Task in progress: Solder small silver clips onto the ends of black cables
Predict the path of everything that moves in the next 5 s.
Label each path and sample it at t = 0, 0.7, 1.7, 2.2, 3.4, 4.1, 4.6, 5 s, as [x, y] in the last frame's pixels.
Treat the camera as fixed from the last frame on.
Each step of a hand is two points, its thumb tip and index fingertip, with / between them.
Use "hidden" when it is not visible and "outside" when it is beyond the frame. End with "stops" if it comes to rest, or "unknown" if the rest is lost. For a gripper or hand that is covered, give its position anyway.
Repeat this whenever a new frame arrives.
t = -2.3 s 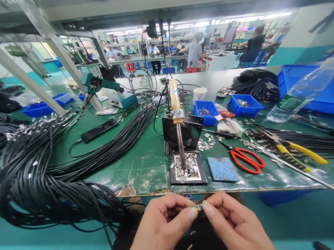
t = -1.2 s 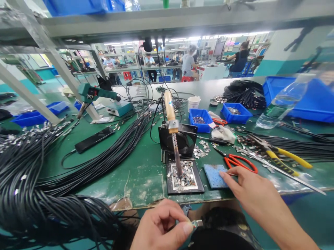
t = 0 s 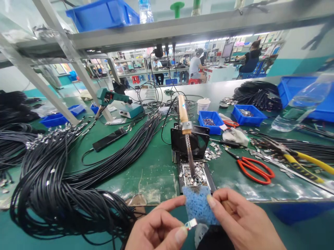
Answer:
blue sponge: [199, 205] [198, 206] [227, 177] stops
small silver connector with green circuit board: [191, 224] [195, 218] [204, 211] [204, 206] [197, 190] [197, 187] stops
left hand: [189, 217]/[181, 233] [195, 214]/[188, 228] [202, 204]/[193, 211] [204, 200]/[196, 207] [197, 186]/[189, 192] [196, 184]/[189, 189] stops
right hand: [206, 196]/[211, 208] [203, 192]/[208, 204] [235, 203]/[229, 195] unknown

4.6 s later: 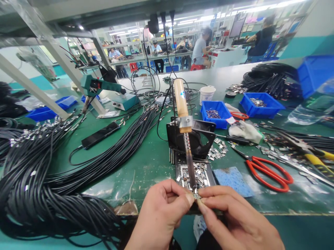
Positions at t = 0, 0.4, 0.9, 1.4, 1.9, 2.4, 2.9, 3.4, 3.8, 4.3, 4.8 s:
right hand: [204, 206]/[204, 206] [204, 206]/[203, 205] [204, 206]/[203, 205] [204, 204]/[202, 204] [203, 203]/[202, 203] [203, 206]/[202, 204] [204, 205]/[204, 205] [206, 201]/[206, 206] [203, 198]/[204, 205] [203, 196]/[202, 201] [202, 195]/[202, 200]

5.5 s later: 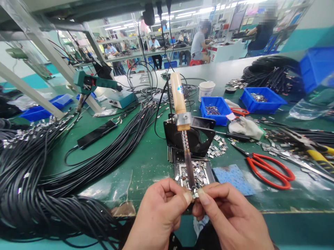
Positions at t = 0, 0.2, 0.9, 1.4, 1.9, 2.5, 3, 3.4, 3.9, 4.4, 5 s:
small silver connector with green circuit board: [195, 195] [196, 195] [195, 195] [195, 195] [194, 195] [196, 199] [199, 210] [202, 218] [202, 213] [197, 200] [196, 196]
left hand: [195, 191]/[185, 199] [195, 189]/[184, 198] [194, 188]/[184, 197] [194, 190]/[184, 198] [194, 189]/[183, 199] [198, 195]/[188, 204] [205, 205]/[193, 216] [212, 216]/[195, 226] [202, 205]/[193, 215] [196, 197]/[189, 203] [195, 194]/[187, 202]
right hand: [201, 194]/[200, 199] [202, 196]/[201, 199] [201, 195]/[201, 198] [201, 195]/[201, 200] [201, 195]/[200, 199] [203, 200]/[203, 205] [205, 208]/[208, 214] [207, 215]/[209, 220] [204, 210]/[207, 216] [199, 196]/[202, 203] [199, 192]/[202, 200]

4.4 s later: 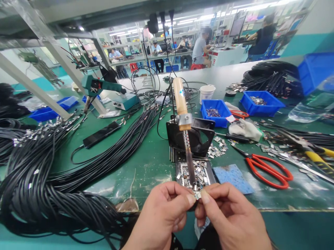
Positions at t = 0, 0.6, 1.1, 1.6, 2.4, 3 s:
left hand: [197, 192]/[190, 198] [196, 190]/[188, 197] [195, 189]/[188, 196] [196, 188]/[189, 196] [193, 187]/[187, 194] [197, 191]/[189, 199]

